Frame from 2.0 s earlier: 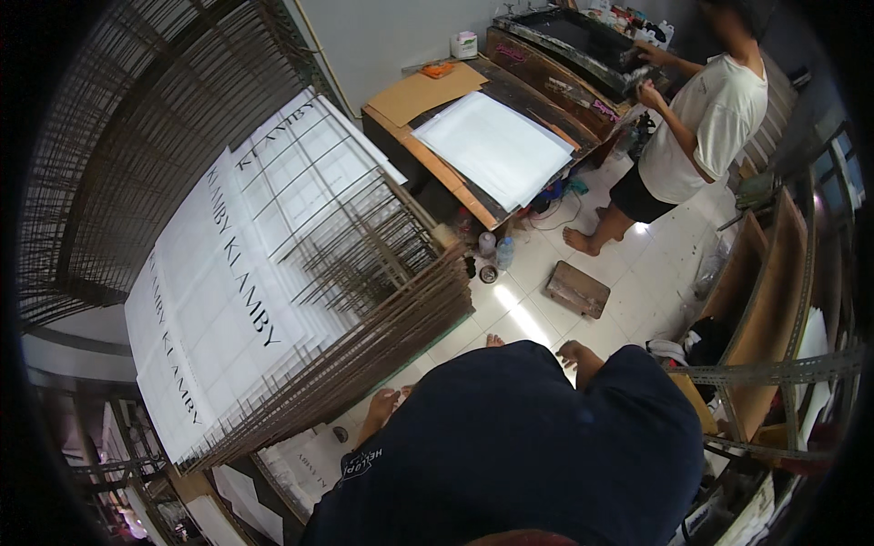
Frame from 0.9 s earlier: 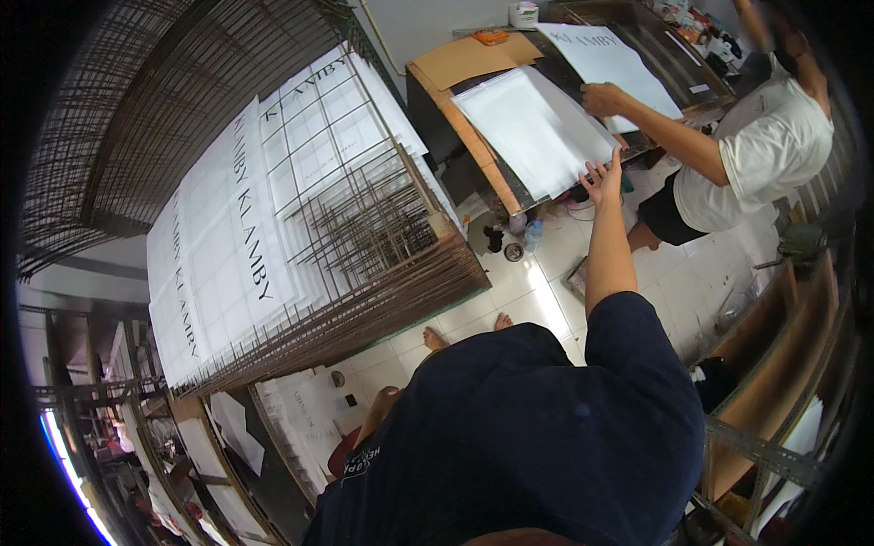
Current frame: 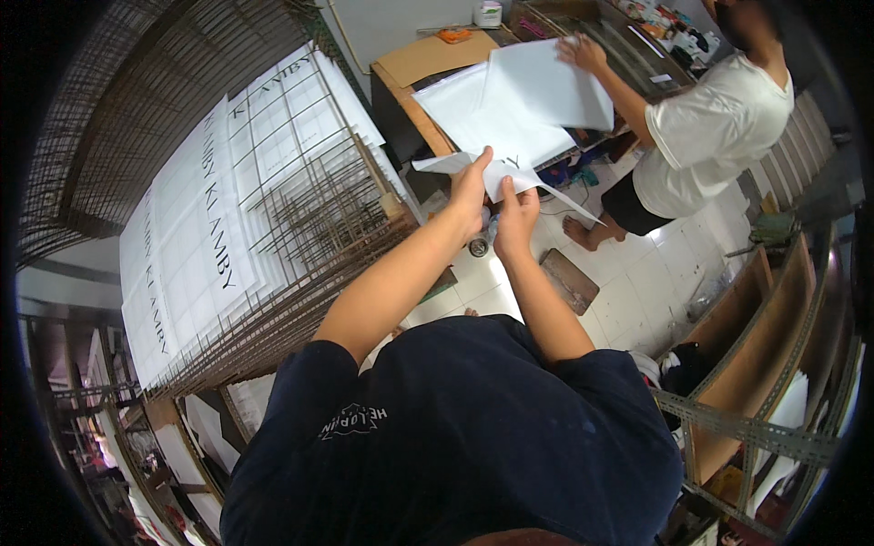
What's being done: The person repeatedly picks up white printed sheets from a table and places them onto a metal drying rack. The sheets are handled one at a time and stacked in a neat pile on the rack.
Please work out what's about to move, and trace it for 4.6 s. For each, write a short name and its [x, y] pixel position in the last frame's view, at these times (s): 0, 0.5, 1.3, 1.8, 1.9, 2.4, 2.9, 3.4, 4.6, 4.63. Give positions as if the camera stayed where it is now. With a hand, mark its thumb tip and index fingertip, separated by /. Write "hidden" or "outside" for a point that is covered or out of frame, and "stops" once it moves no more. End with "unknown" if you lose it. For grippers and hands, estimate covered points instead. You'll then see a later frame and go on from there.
white KLAMBY printed sheet: [498, 175] [543, 145] [236, 49] [215, 49] [204, 49] [268, 116] [275, 113] stops
metal wire rack shelf: [123, 102] [123, 102] [123, 102] [123, 102] [123, 102] [123, 102] [123, 102] [123, 102] [115, 57] [116, 55]
left hand: [488, 148]/[501, 165] [491, 71]/[501, 74] [102, 82]/[118, 64] [136, 87]/[151, 75] [135, 98]/[149, 86] [233, 180]/[233, 168] [236, 171]/[239, 165] [235, 172]/[227, 163] unknown
right hand: [508, 178]/[508, 172] [615, 219]/[582, 206] outside outside outside [349, 90]/[350, 78] [354, 91]/[347, 72] [354, 92]/[353, 76] [535, 333]/[541, 335] [537, 324]/[544, 326]

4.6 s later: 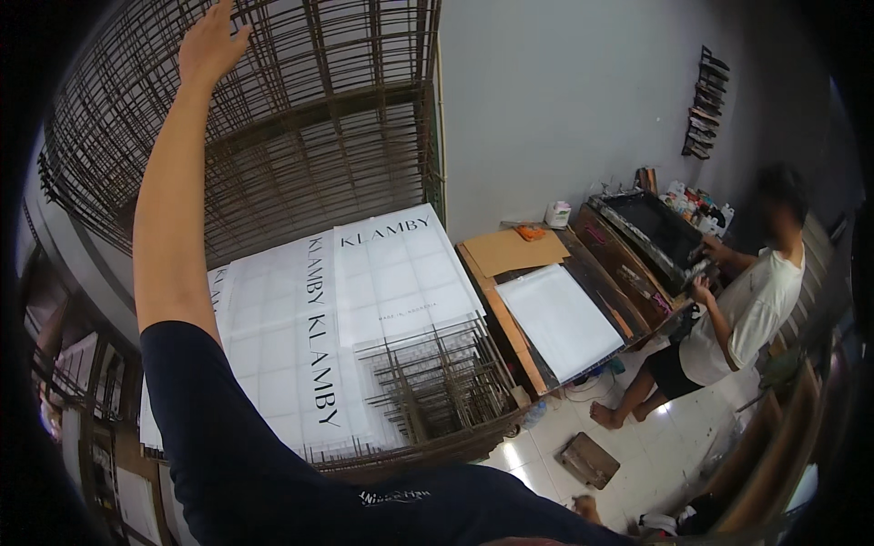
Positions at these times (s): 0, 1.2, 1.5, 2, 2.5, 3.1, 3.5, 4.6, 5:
white KLAMBY printed sheet: hidden hidden [552, 317] [555, 327] [638, 347] [649, 368] [425, 458] [142, 406] [169, 319]
metal wire rack shelf: [276, 116] [317, 327] [307, 335] [293, 341] stops
left hand: [240, 22]/outside [305, 424]/[282, 426] [355, 453]/[336, 455] [434, 456]/[405, 443] [624, 333]/[618, 334] [588, 222]/[604, 226] [238, 269]/[284, 257] outside outside
right hand: [571, 496]/[575, 497] [630, 351]/[610, 350] [593, 351]/[586, 352] [564, 361]/[561, 360] [624, 344]/[621, 335] [638, 333]/[610, 314] [592, 309]/[577, 272] [130, 317]/[123, 316] [217, 280]/[218, 267]

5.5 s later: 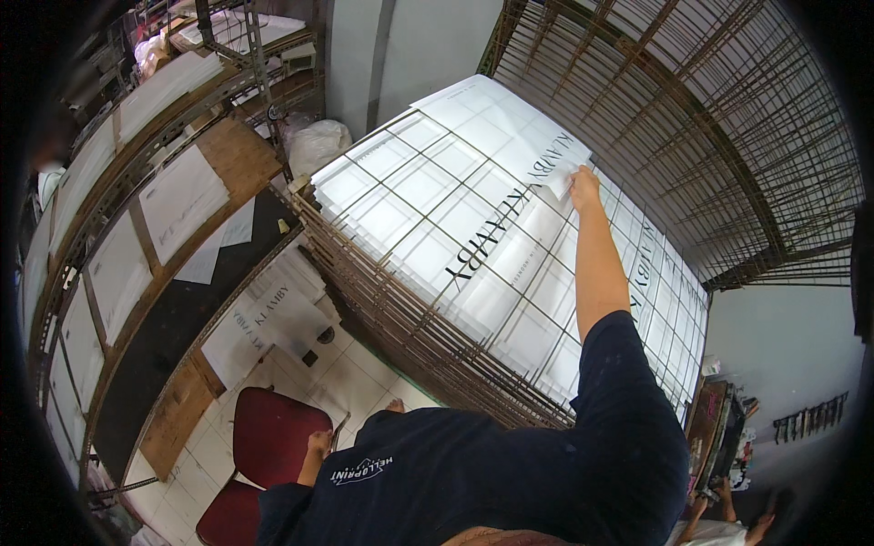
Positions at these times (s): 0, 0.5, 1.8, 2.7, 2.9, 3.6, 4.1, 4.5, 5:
white KLAMBY printed sheet: hidden hidden hidden hidden hidden [651, 426] [645, 438] [658, 465] [699, 513]
left hand: [330, 431]/[330, 436] [317, 416]/[317, 420] [317, 418]/[317, 422] [327, 418]/[323, 420] [342, 407]/[338, 409] [459, 442]/[449, 435] [584, 503]/[580, 496] [648, 479]/[638, 475] [710, 481]/[704, 484]
right hand: [571, 176]/[578, 165] [574, 174]/[574, 167] [571, 177]/[574, 175] [648, 197]/[660, 192] [726, 313]/[723, 297] [618, 456]/[611, 461] [610, 465]/[606, 465] [637, 473]/[637, 467] [609, 476]/[606, 468]

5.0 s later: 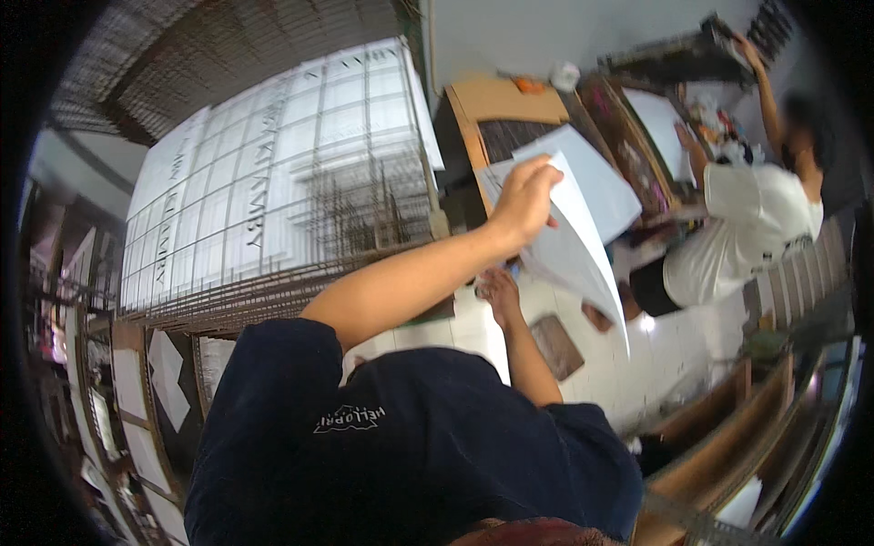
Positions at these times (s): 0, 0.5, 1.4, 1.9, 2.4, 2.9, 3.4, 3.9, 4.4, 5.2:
white KLAMBY printed sheet: [571, 239] [539, 183] [209, 192] [245, 118] [250, 120] [254, 117] stops
white KLAMBY printed sheet: hidden hidden hidden hidden hidden hidden hidden hidden [671, 134] [585, 161]
left hand: [559, 175]/[565, 189] [436, 9]/[468, 25] [153, 165]/[158, 162] [147, 131]/[146, 122] [127, 380]/[130, 381] [287, 413]/[289, 416] [264, 383]/[267, 386] [285, 389]/[285, 388] [319, 345]/[316, 344] [322, 400]/[318, 398]
right hand: [502, 274]/[494, 269] [591, 218]/[574, 195] [360, 113]/[355, 88] [331, 90]/[335, 77] [330, 91]/[331, 78] [336, 91]/[336, 81] [339, 91]/[339, 81] [336, 13]/outside [585, 244]/[579, 240] [598, 210]/[585, 212]

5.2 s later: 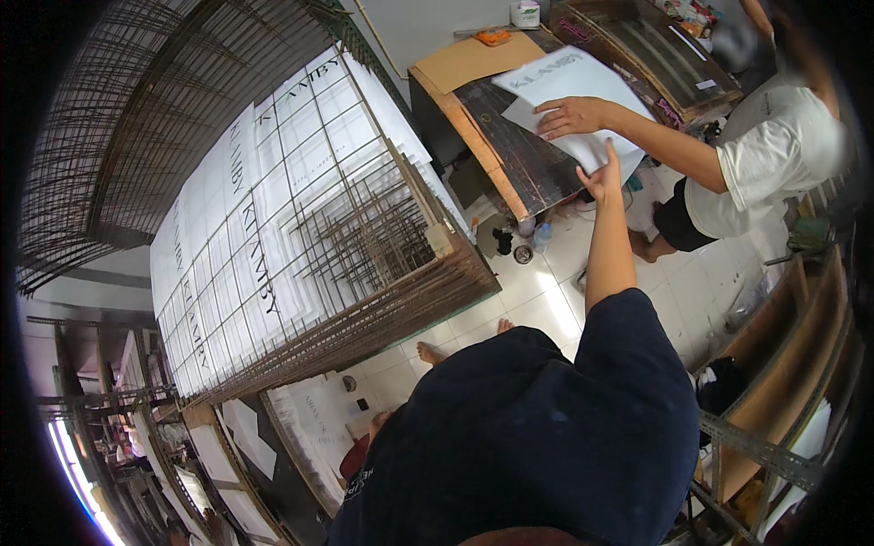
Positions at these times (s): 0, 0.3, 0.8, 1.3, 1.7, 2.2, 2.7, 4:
white KLAMBY printed sheet: [574, 98] [532, 139] [549, 175] [648, 337] [419, 245] [176, 391] [176, 392] [178, 356]
left hand: [394, 416]/[390, 414] [406, 381]/[402, 372] [558, 168]/[551, 162] [653, 72]/[642, 73] [138, 60]/[181, 24] [97, 356]/[99, 342] [142, 376]/[144, 373] [144, 339]/[143, 334]
right hand: [607, 144]/[593, 148] [552, 169]/[549, 167] [584, 127]/[574, 123] [555, 195]/[540, 168] [598, 151]/[555, 124] [312, 244]/[306, 205] [208, 349]/[206, 339] [210, 291]/[208, 275]

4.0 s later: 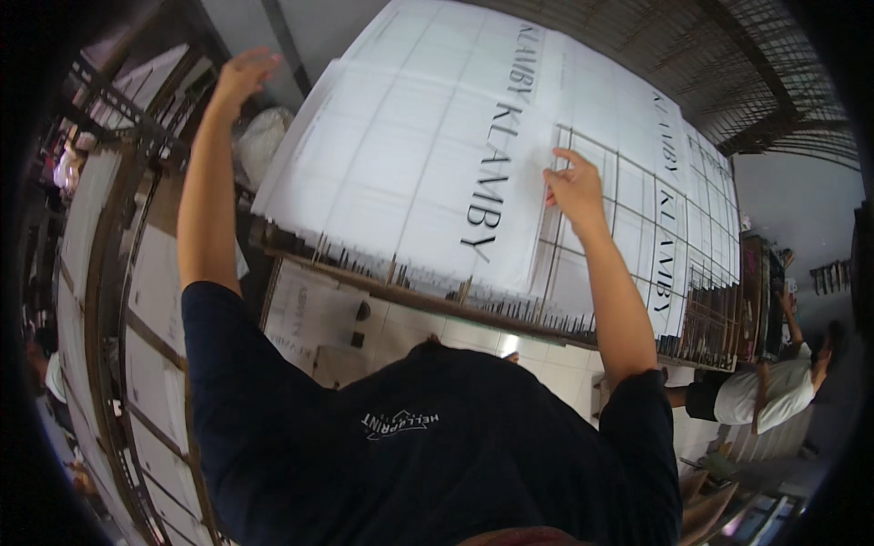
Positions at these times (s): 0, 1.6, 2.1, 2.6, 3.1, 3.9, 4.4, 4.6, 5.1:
left hand: [278, 61]/[271, 54] [402, 439]/[401, 442] [300, 345]/[291, 341] [296, 333]/[293, 330] [302, 297]/[300, 294] [364, 383]/[355, 384] [379, 422]/[361, 431] [392, 421]/[367, 432] [393, 426]/[371, 437]
right hand: [548, 174]/[554, 155] [561, 381]/[559, 368] [564, 241]/[571, 235] [540, 206]/[553, 202] [545, 203]/[548, 195] [411, 366]/[410, 355] [402, 321]/[403, 315] [376, 308]/[380, 303] [355, 316]/[360, 315]

